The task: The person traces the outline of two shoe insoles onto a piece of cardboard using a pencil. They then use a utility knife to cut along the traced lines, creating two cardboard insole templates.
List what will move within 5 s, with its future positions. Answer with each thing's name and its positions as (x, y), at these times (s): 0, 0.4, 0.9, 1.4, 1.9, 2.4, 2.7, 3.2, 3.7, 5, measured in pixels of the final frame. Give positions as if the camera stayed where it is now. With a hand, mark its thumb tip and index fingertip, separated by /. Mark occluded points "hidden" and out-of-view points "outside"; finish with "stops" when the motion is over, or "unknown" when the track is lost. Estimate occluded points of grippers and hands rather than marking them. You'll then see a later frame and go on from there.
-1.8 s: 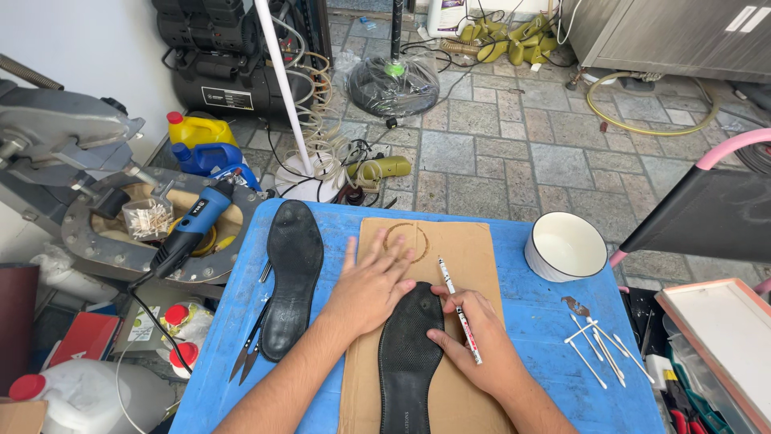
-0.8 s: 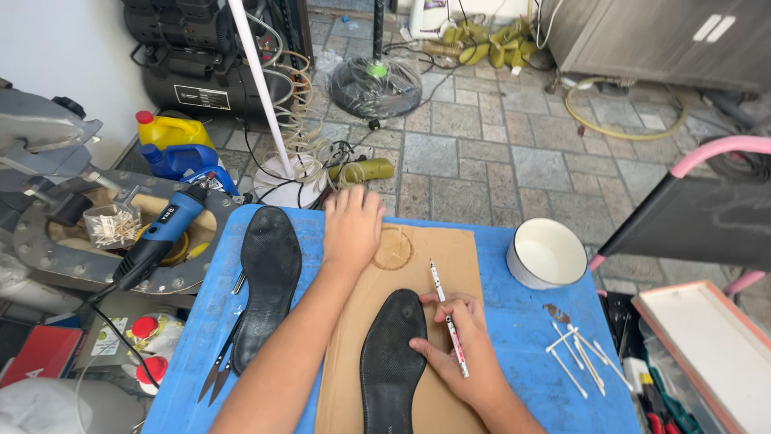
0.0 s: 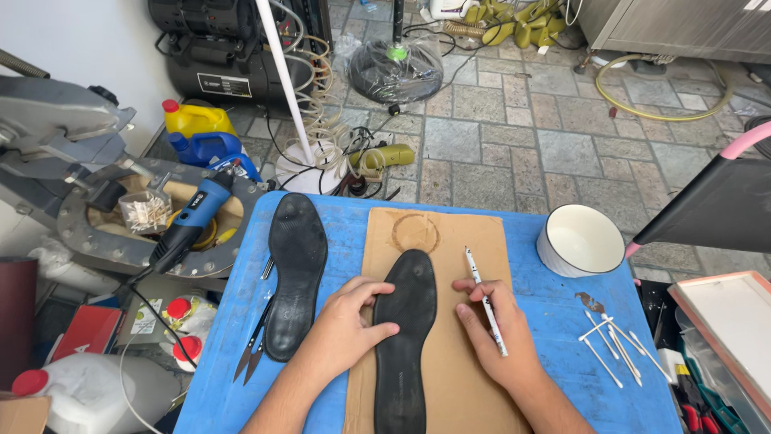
black shoe insole: (402, 338) (395, 341) (403, 344) (398, 350) (395, 369) stops
white patterned pencil: (485, 301) (487, 305) (454, 315) (457, 310) (492, 295) (458, 247) (455, 244) (463, 285) (450, 344) (459, 373)
left hand: (394, 332)/(389, 290) (394, 377)/(388, 288) (389, 419)/(404, 289) (420, 365)/(401, 290) (420, 306)/(422, 260) (421, 305)/(422, 263) (421, 306)/(421, 264) (420, 302)/(423, 265) (417, 303)/(423, 263) outside/(413, 362)
right hand: (463, 309)/(477, 302) (470, 312)/(475, 300) (427, 340)/(445, 319) (433, 334)/(442, 308) (478, 293)/(472, 271) (445, 252)/(445, 249) (440, 250)/(440, 248) (444, 288)/(447, 288) (430, 345)/(434, 342) (429, 373)/(429, 366)

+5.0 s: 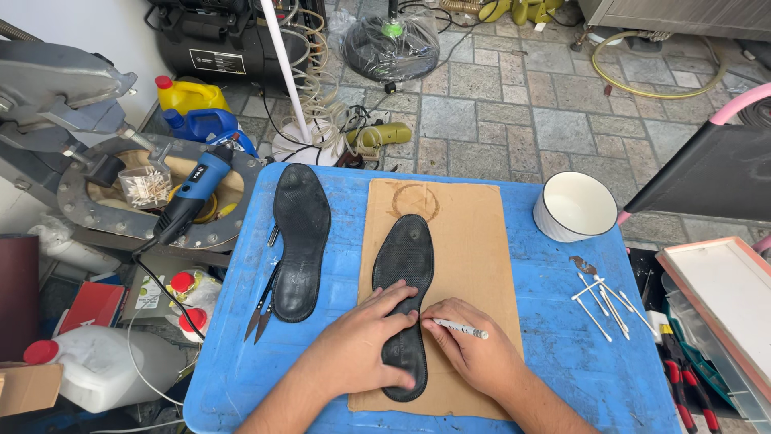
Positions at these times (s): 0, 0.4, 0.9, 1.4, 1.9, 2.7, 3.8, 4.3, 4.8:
white patterned pencil: (457, 327) (466, 365) (462, 391) (415, 394) (402, 359) (396, 337) (395, 289) (387, 257) (390, 246)
left hand: (408, 385)/(413, 319) (405, 397)/(418, 331) (405, 396)/(411, 359) (394, 384)/(414, 353) (392, 355)/(414, 345) (404, 395)/(385, 324) (402, 391)/(386, 365) (405, 363)/(393, 329) (417, 341)/(409, 303)
right hand: (428, 327)/(428, 321) (435, 366)/(435, 359) (431, 394)/(436, 390) (393, 408)/(397, 396) (384, 389)/(389, 381) (381, 370)/(381, 363) (375, 318)/(378, 315) (372, 286)/(374, 285) (374, 273)/(374, 274)

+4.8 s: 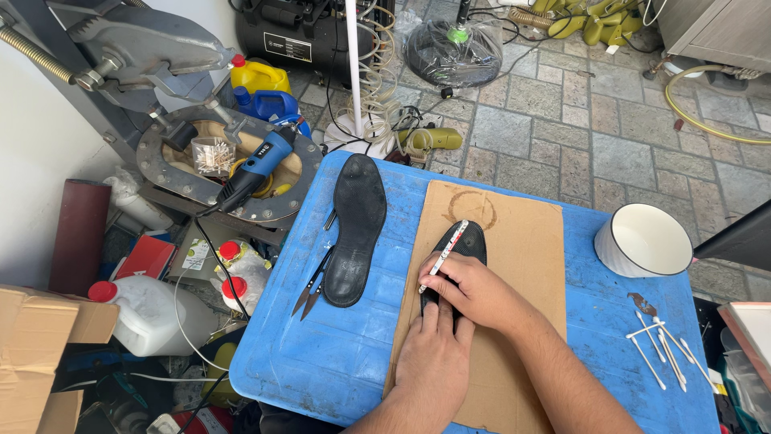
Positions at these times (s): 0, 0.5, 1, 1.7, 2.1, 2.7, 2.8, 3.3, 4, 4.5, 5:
black shoe insole: (451, 309) (451, 309) (451, 309) (451, 309) (451, 309) (451, 309) (451, 309) (451, 309) (471, 338) (406, 308) (386, 298)
white patterned pencil: (445, 254) (438, 240) (441, 242) (455, 214) (464, 204) (481, 194) (483, 193) (505, 213) (545, 263) (549, 298) (533, 292)
left hand: (456, 355)/(452, 315) (461, 330)/(457, 286) (473, 321)/(472, 280) (467, 306)/(463, 262) (458, 300)/(459, 245) (461, 301)/(463, 241) (461, 301)/(463, 241) (460, 303)/(463, 243) (461, 297)/(465, 247) (415, 306)/(398, 249) (390, 291)/(389, 272)
right hand: (425, 280)/(423, 280) (424, 274)/(421, 274) (425, 271)/(423, 270) (438, 239)/(439, 239) (444, 229)/(448, 227) (462, 214)/(464, 213) (466, 213)/(467, 212) (485, 230)/(486, 226) (512, 262)/(510, 256) (523, 279)/(514, 270) (506, 281)/(501, 275)

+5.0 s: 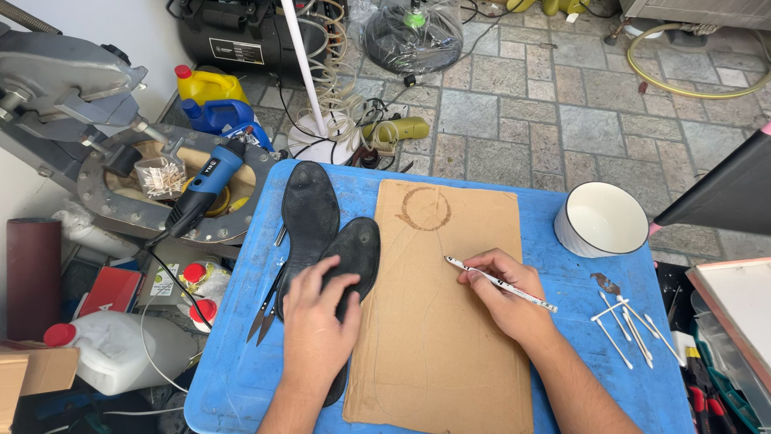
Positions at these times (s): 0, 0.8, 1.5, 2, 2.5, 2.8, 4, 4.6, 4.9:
black shoe insole: (308, 235) (325, 230) (495, 316) (487, 325) (489, 327) (489, 328) (495, 326) stops
white patterned pencil: (500, 283) (527, 274) (557, 265) (534, 274) (531, 277) (529, 278) (558, 226) (537, 220) (544, 246)
slim metal utility knife: (281, 234) (301, 203) stops
left hand: (354, 297)/(351, 277) (332, 234)/(294, 201) (480, 287)/(475, 274) (471, 313)/(453, 270) (475, 321)/(454, 273) (470, 319)/(472, 269) (499, 381)/(492, 253) stops
right hand: (473, 275)/(468, 269) (504, 254)/(489, 251) (513, 259)/(532, 246) (496, 273)/(517, 260) (501, 270)/(512, 259) (500, 280)/(510, 262) (532, 232)/(525, 224) (514, 231)/(516, 226) (520, 257)/(525, 250)

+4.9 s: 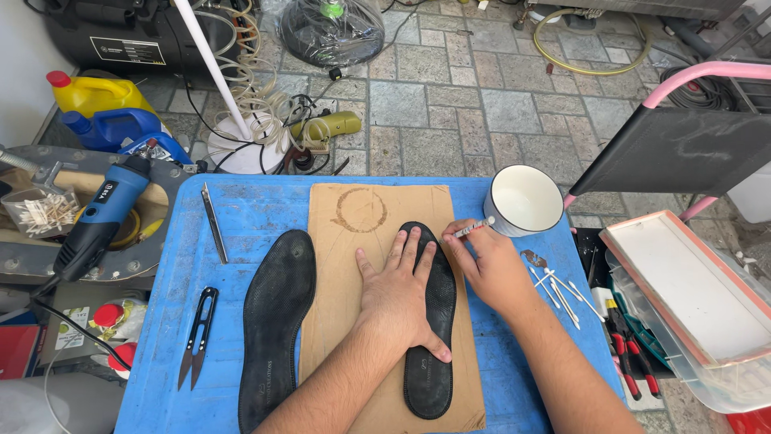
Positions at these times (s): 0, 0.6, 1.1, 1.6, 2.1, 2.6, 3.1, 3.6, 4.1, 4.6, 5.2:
white patterned pencil: (469, 229) (484, 281) (492, 329) (494, 382) (488, 404) (487, 427) (461, 423) (431, 401) (424, 377) (430, 346) (429, 313)
left hand: (443, 366)/(425, 243) (442, 367)/(440, 250) (445, 364)/(440, 249) (442, 364)/(436, 246) (442, 356)/(436, 313) (419, 393)/(435, 352) (421, 394)/(446, 365) (409, 382)/(412, 351) (402, 409)/(404, 357) (424, 400)/(414, 323) (423, 400)/(407, 312)
right hand: (448, 243)/(452, 235) (461, 287)/(463, 279) (465, 330)/(468, 323) (464, 379)/(465, 372) (456, 398)/(460, 392) (456, 418)/(460, 410) (432, 424)/(437, 418) (409, 416)/(414, 405) (407, 404)/(406, 390) (408, 370)/(410, 362) (412, 336)/(415, 328)

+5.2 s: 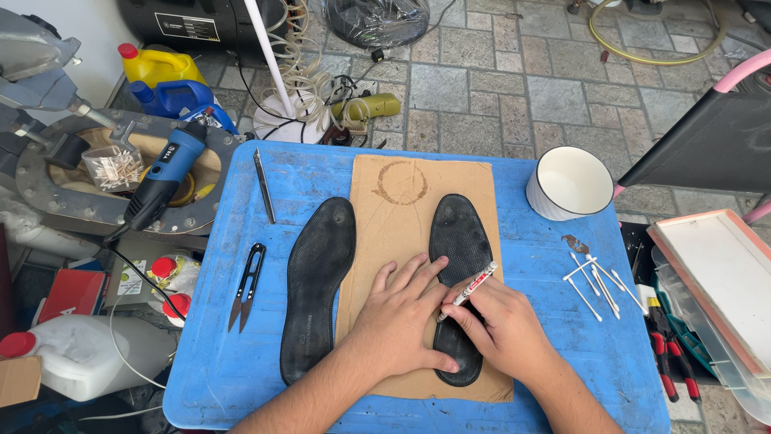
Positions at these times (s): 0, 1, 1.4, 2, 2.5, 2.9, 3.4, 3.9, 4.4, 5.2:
white patterned pencil: (469, 289) (465, 255) (466, 248) (469, 217) (502, 260) (511, 260) stops
left hand: (455, 375)/(444, 290) (450, 325)/(436, 264) (451, 326)/(427, 288) (454, 328)/(440, 273) (451, 329)/(439, 273) (451, 329)/(453, 288) (460, 362)/(459, 294) (459, 368)/(459, 296) (461, 363)/(455, 287) (459, 364)/(455, 287)
right hand: (450, 310)/(453, 303) (448, 283)/(448, 273) (447, 276)/(446, 265) (447, 248)/(447, 239) (487, 253)/(488, 240) (483, 265)/(498, 247) stops

